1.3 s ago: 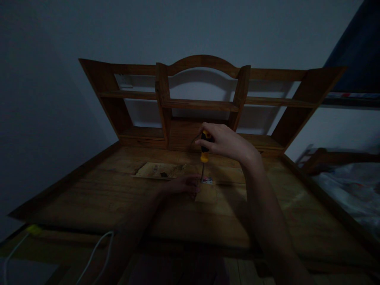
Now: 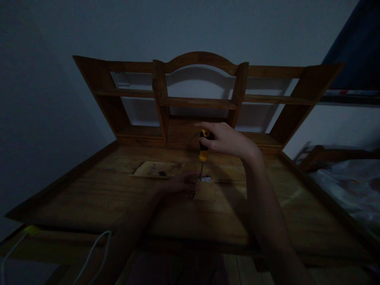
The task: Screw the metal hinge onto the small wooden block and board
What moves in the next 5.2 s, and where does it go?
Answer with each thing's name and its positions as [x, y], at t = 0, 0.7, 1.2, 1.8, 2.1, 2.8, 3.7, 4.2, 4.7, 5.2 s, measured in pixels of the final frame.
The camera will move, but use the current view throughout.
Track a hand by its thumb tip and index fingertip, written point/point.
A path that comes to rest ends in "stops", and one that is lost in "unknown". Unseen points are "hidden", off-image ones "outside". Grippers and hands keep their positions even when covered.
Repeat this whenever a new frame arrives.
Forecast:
right hand: [201, 139]/[194, 129] [199, 141]/[197, 134] [199, 142]/[199, 135] [201, 143]/[201, 133] [200, 139]/[203, 134] [198, 144]/[197, 133] [203, 143]/[197, 133] [201, 143]/[196, 129] [200, 141]/[197, 134] [199, 143]/[194, 133]

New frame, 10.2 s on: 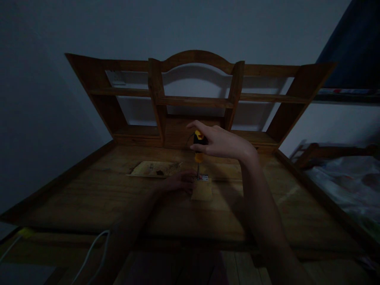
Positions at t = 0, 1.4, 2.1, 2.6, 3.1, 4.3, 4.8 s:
black and yellow screwdriver: [199, 153] [214, 139] [221, 142] [221, 149] [221, 148] [223, 148] [209, 148]
left hand: [195, 188]/[201, 178] [196, 186]/[199, 179] [195, 186]/[195, 179] [196, 183]/[200, 175] [196, 181]/[201, 173] [142, 159]/[146, 155] unknown
right hand: [195, 148]/[188, 130] [216, 129]/[211, 118] [216, 133]/[216, 127] [215, 140]/[217, 136] [215, 140]/[216, 135] [217, 139]/[218, 135] [203, 150]/[207, 143]

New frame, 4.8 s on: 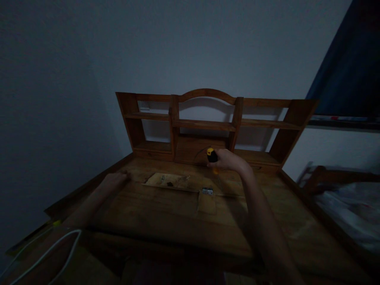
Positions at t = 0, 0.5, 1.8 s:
black and yellow screwdriver: [214, 164] [230, 164] [221, 185]
right hand: [209, 165]/[213, 160] [228, 175]/[227, 165] [217, 197]/[216, 188]

